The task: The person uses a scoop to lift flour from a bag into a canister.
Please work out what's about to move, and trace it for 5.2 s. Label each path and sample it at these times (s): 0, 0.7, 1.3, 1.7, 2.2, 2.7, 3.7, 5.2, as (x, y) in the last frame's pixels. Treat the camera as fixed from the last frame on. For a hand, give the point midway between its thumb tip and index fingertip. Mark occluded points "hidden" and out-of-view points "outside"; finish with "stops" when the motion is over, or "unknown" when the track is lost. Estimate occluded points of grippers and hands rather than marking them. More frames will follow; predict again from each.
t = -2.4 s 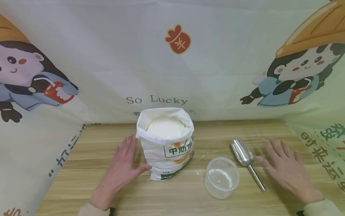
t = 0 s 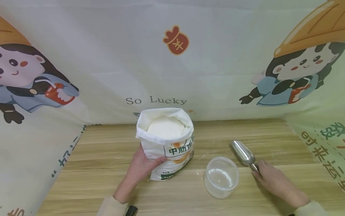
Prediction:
metal flour scoop: (247, 158) (252, 155) (248, 130) (216, 123) (195, 124) (189, 124) (178, 124) (173, 126)
right hand: (245, 167) (253, 160) (247, 139) (223, 130) (204, 129) (194, 127) (183, 129) (179, 129)

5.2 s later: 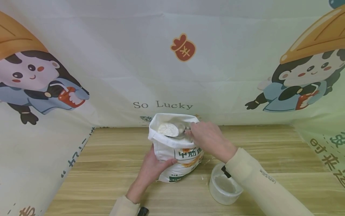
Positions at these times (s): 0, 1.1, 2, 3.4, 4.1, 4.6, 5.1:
metal flour scoop: (179, 130) (182, 124) (196, 125) (239, 145) (253, 172) (250, 177) (247, 177)
right hand: (184, 132) (190, 130) (205, 133) (244, 152) (255, 174) (254, 179) (252, 176)

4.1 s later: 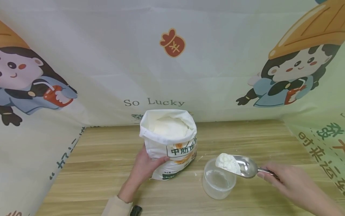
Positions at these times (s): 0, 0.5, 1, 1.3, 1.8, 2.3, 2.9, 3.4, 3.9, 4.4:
metal flour scoop: (244, 167) (242, 172) (238, 172) (236, 170) (232, 169) (226, 165) (232, 162) (233, 148) (214, 131) (195, 125)
right hand: (247, 169) (245, 174) (243, 171) (241, 169) (234, 167) (230, 163) (236, 161) (237, 151) (222, 139) (206, 131)

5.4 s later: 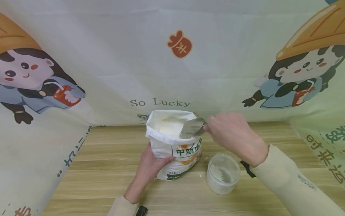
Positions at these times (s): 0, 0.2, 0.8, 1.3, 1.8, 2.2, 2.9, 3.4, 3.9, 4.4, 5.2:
metal flour scoop: (196, 126) (196, 127) (188, 125) (183, 124) (181, 124) (179, 125) (178, 125) (178, 124) (176, 122) (181, 122) (193, 123)
right hand: (204, 131) (202, 132) (194, 131) (189, 129) (186, 129) (183, 129) (182, 129) (183, 129) (183, 127) (190, 128) (202, 131)

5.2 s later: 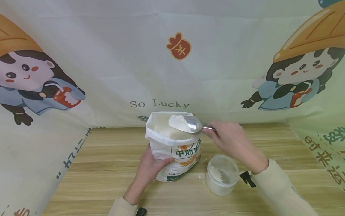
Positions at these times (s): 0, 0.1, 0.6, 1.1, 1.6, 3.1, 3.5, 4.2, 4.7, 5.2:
metal flour scoop: (192, 124) (194, 125) (204, 128) (212, 131) (226, 140) (247, 168) (245, 169) (241, 169) (240, 168) (242, 163)
right hand: (201, 132) (203, 132) (210, 134) (217, 137) (232, 147) (251, 170) (250, 169) (246, 167) (245, 167) (248, 163)

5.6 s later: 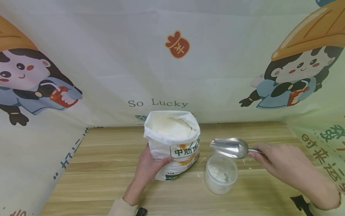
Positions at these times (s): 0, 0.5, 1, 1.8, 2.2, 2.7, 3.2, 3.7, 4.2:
metal flour scoop: (236, 148) (220, 129) (205, 123) (199, 125) (198, 127) (193, 129) (189, 129) (186, 129) (183, 129)
right hand: (241, 151) (229, 138) (212, 126) (206, 126) (203, 127) (197, 130) (193, 131) (189, 131) (186, 131)

